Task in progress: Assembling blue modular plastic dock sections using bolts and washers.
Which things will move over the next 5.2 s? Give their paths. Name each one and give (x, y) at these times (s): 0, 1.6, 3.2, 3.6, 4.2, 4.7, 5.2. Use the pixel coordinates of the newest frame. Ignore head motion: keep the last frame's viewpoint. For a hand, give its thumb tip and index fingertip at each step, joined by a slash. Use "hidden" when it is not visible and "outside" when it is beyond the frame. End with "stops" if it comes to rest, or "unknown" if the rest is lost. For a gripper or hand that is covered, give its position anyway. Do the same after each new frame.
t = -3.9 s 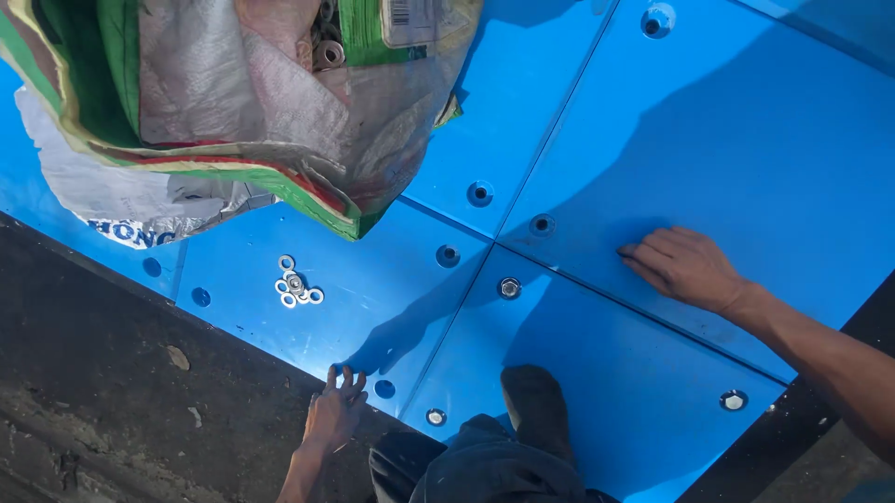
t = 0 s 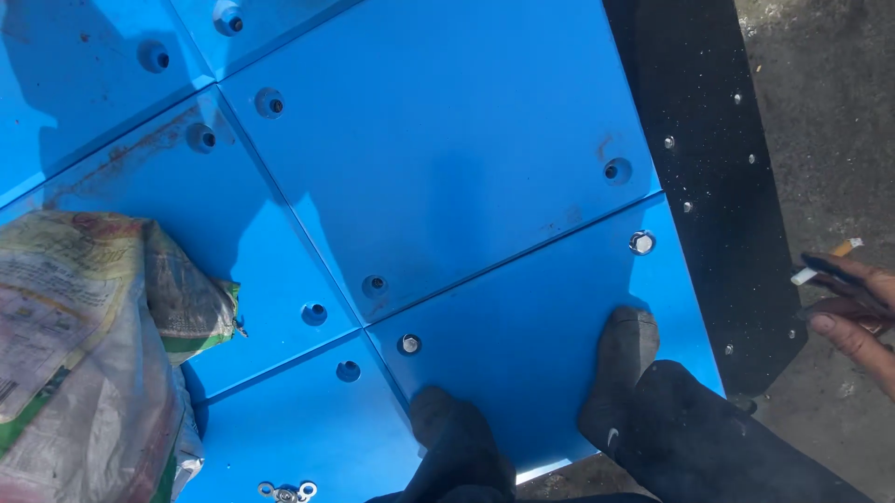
steel hex bolt: hidden hidden hidden (329, 291) (329, 291) (343, 306) (362, 326)
bunch of steel hex bolts: hidden hidden (274, 270) (287, 309) stops
flat steel washer: hidden hidden hidden hidden hidden (307, 400) (350, 334)
white cigarette: (804, 277) (677, 207) hidden hidden hidden hidden hidden
left hand: (184, 425)/(181, 416) (176, 439)/(176, 442) (324, 275)/(267, 256) (277, 419)/(250, 414) (304, 416)/(302, 416) (295, 411)/(309, 398) (338, 347)/(343, 317)
right hand: (814, 309)/(822, 270) (693, 239)/(677, 202) unknown

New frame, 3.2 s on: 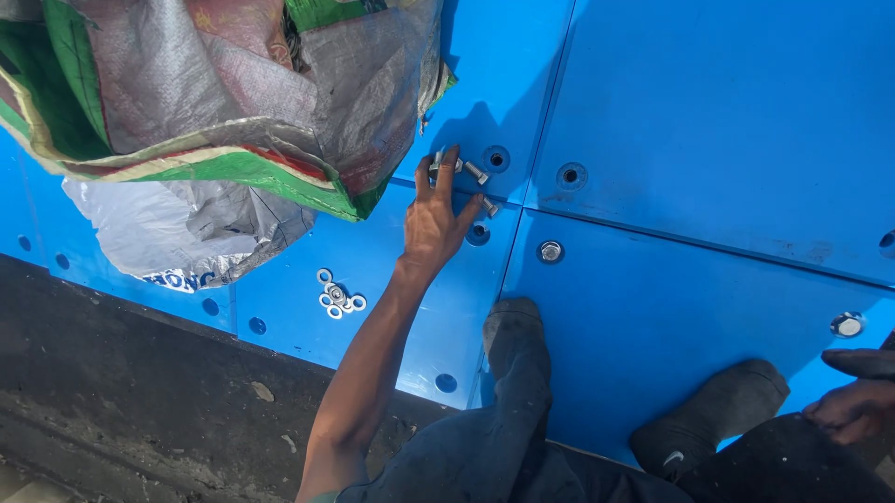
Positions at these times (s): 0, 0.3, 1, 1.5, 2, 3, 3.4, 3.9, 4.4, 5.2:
steel hex bolt: hidden (466, 213) (466, 213) (479, 233) (496, 258) (828, 317) (842, 316) (853, 331) (843, 303) (852, 312)
bunch of steel hex bolts: (442, 166) (435, 204) stops
flat steel washer: hidden hidden hidden (389, 281) (470, 258) hidden hidden hidden (842, 306) (853, 316)
left hand: (477, 199)/(450, 151) (356, 277)/(339, 258) (357, 292)/(354, 291) (378, 282)/(389, 281) (458, 260)/(471, 241) (548, 260)/(545, 234) (551, 260)/(546, 235) (554, 264)/(548, 235) (544, 258)/(541, 234) (533, 260)/(533, 238)

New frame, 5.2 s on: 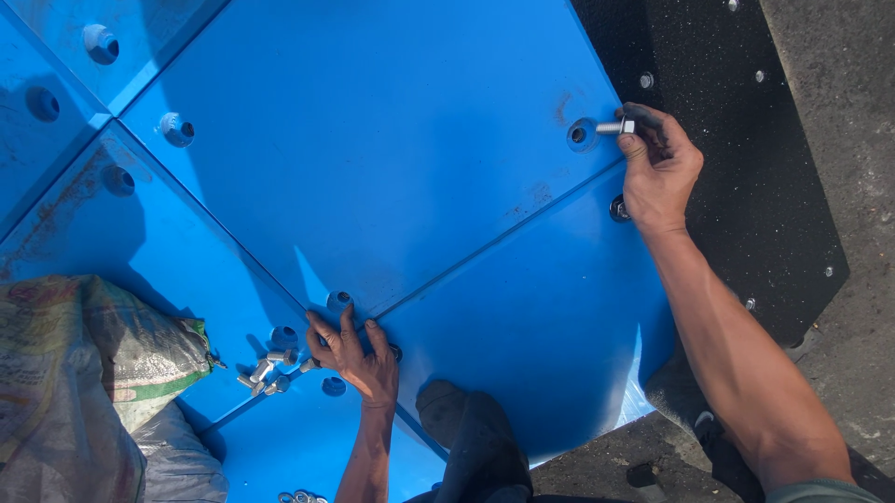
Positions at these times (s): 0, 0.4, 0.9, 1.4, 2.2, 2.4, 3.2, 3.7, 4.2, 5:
steel hex bolt: (615, 127) (604, 122) (560, 152) (554, 151) (545, 149) (542, 143) (560, 138) (642, 55) (551, 128) (664, 40)
left hand: (369, 322)/(352, 309) (371, 321)/(351, 306) (376, 319)/(356, 303) (378, 318)/(360, 302) (383, 318)/(366, 302) (384, 318)/(366, 302) (387, 315)/(366, 298) (381, 327)/(361, 314) (429, 415)/(410, 407) (395, 414)/(375, 411)
right hand: (618, 135)/(624, 110) (618, 124)/(624, 103) (584, 147)/(580, 131) (586, 141)/(582, 119) (578, 142)/(586, 124) (568, 134)/(599, 122) (592, 130)/(628, 102) (656, 38)/(664, 25) (600, 103)/(591, 60) (674, 19)/(704, 3)

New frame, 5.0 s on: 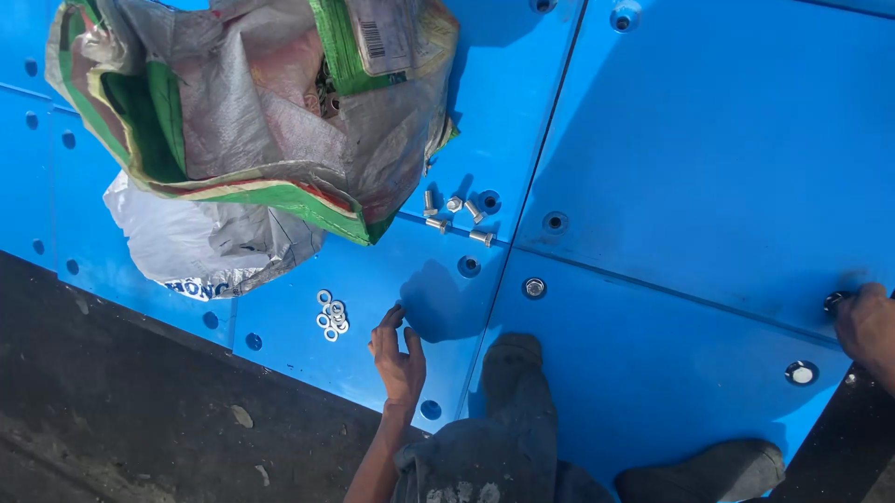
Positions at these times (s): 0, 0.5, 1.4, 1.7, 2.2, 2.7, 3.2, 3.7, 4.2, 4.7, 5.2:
steel hex bolt: (836, 302) outside stops
steel hex bolt: (481, 236) (467, 210) (489, 281) (486, 286) (534, 266) (535, 259) (551, 254) (562, 260) (561, 263) (642, 180) (600, 174)
flat steel washer: hidden hidden hidden (365, 311) (416, 296) (489, 275) (513, 232) (557, 260) (558, 263) (649, 182) (607, 177)
left hand: (408, 330)/(400, 310) (364, 310)/(346, 302) (362, 306)/(359, 311) (381, 307)/(378, 309) (423, 295)/(411, 290) (484, 269)/(495, 257) (506, 248)/(519, 213) (543, 276)/(554, 246) (540, 258)/(565, 248) (568, 227)/(556, 195) (570, 219)/(556, 194)
right hand: (832, 298)/(854, 308) (473, 234)/(475, 211) (495, 289)/(499, 273) (495, 291)/(499, 275) (542, 270)/(546, 250) (545, 257)/(548, 238) (559, 269)/(570, 236) (569, 270)/(572, 245) (571, 272)/(567, 248) (646, 192)/(657, 169) (607, 187)/(612, 167)

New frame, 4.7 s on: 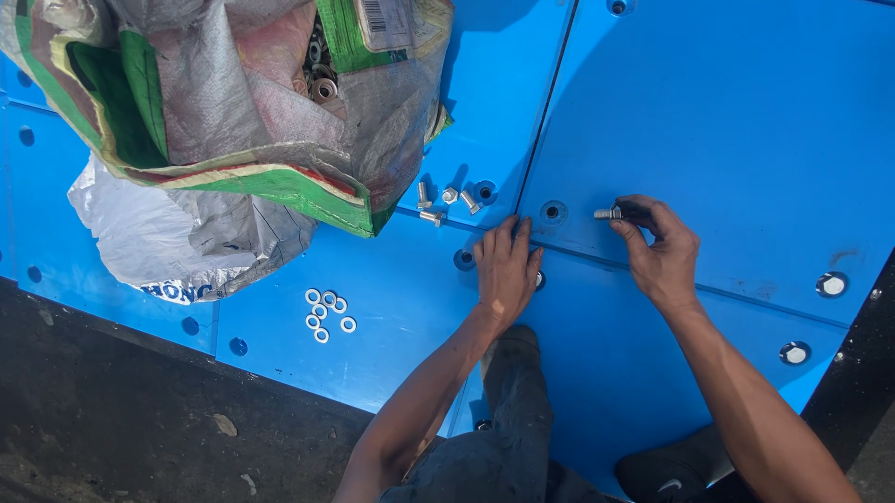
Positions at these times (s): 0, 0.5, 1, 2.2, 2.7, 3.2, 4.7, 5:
steel hex bolt: (608, 212) (570, 206) (545, 198) (562, 193) (564, 182) (552, 186) (545, 185) (544, 189)
flat steel washer: (614, 212) (575, 206) hidden hidden hidden hidden hidden hidden
left hand: (540, 251)/(529, 220) (541, 244)/(528, 220) (535, 234)/(535, 205) (550, 241)/(555, 209) (546, 235)/(545, 223) (536, 231)/(538, 215) (528, 222)/(530, 207) (528, 223)/(529, 209)
right hand: (611, 222)/(621, 201) (576, 215)/(580, 196) (551, 210)/(542, 194) (576, 207)/(560, 190) (587, 204)/(565, 186) (566, 196)/(558, 183) (545, 194)/(571, 192) (550, 200)/(564, 187)

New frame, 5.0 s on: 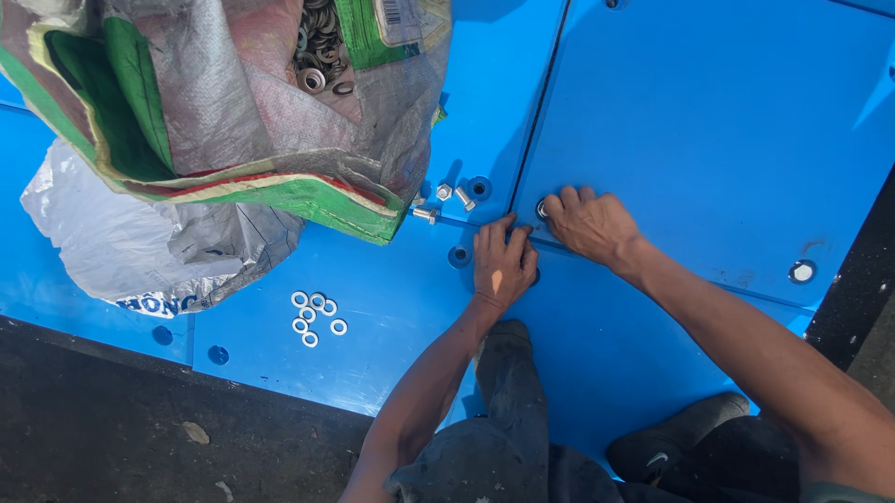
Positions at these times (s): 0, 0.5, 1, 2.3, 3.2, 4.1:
steel hex bolt: (543, 210) (538, 209) hidden hidden hidden (623, 294)
steel hex bolt: (464, 198) (464, 198) (464, 198) (478, 192) (800, 227) (825, 270)
flat steel washer: (338, 327) (338, 327) (338, 327) (328, 315) (685, 232) (814, 264)
left hand: (525, 244)/(527, 230) (523, 242)/(525, 230) (518, 241)/(521, 228) (344, 316)/(322, 317) (660, 220)/(674, 215) (782, 272)/(761, 267)
right hand: (547, 221)/(563, 209) (540, 216)/(558, 207) (543, 210)/(554, 204) (492, 200)/(504, 178) (783, 244)/(762, 206) (799, 290)/(795, 253)

